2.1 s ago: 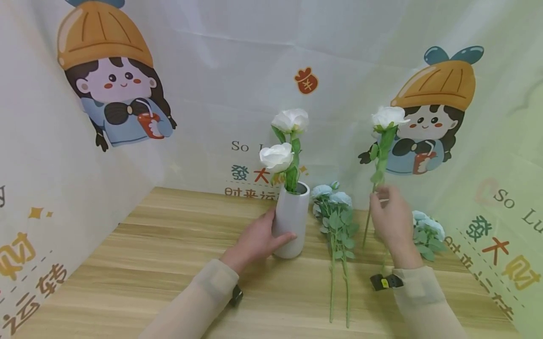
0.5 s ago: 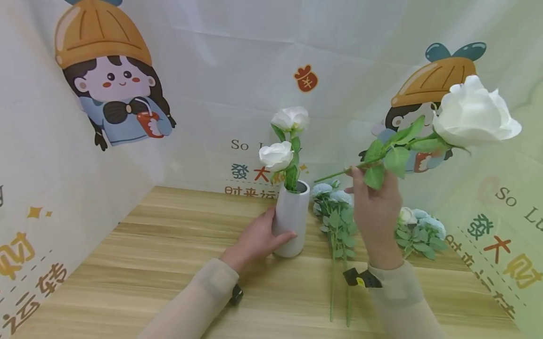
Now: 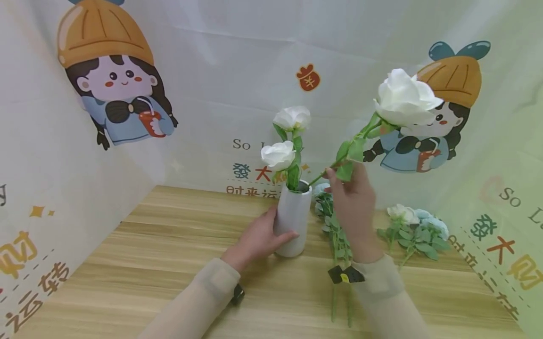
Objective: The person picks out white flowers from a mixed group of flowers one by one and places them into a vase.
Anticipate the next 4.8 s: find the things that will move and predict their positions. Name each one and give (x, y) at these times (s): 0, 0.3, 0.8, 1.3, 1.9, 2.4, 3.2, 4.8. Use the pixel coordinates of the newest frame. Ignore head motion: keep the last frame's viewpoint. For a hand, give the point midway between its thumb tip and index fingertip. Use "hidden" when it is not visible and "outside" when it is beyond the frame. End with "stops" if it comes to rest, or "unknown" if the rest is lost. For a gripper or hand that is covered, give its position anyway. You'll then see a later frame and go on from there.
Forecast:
white rose with leafy stem: (369, 132) (343, 133) (316, 141) (302, 154) stops
right hand: (322, 169) (311, 173) (300, 179) (299, 179) (313, 182) (335, 190) (371, 219) (374, 239)

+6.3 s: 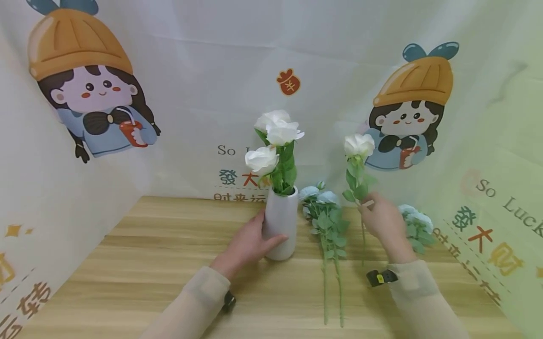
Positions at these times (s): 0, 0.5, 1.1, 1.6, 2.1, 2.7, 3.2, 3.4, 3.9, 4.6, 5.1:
cream-white rose with leafy stem: (359, 181) (357, 168) (348, 151) (353, 137) (383, 134) (360, 136) (325, 143) (298, 148) (298, 150) (300, 164) (302, 164)
right hand: (348, 201) (345, 190) (334, 177) (329, 168) (333, 167) (317, 171) (298, 176) (289, 182) stops

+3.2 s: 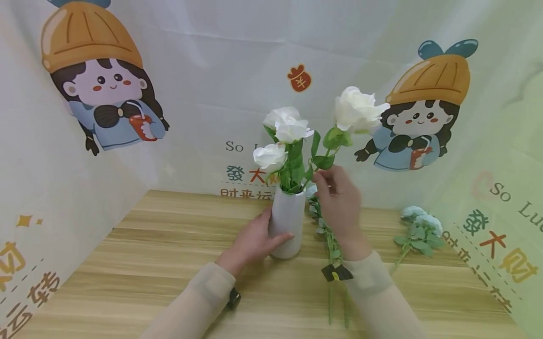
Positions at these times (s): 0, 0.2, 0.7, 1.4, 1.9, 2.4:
cream-white rose with leafy stem: (336, 141) (308, 146) (307, 148) (310, 162) (311, 163) hidden
right hand: (307, 174) (297, 180) stops

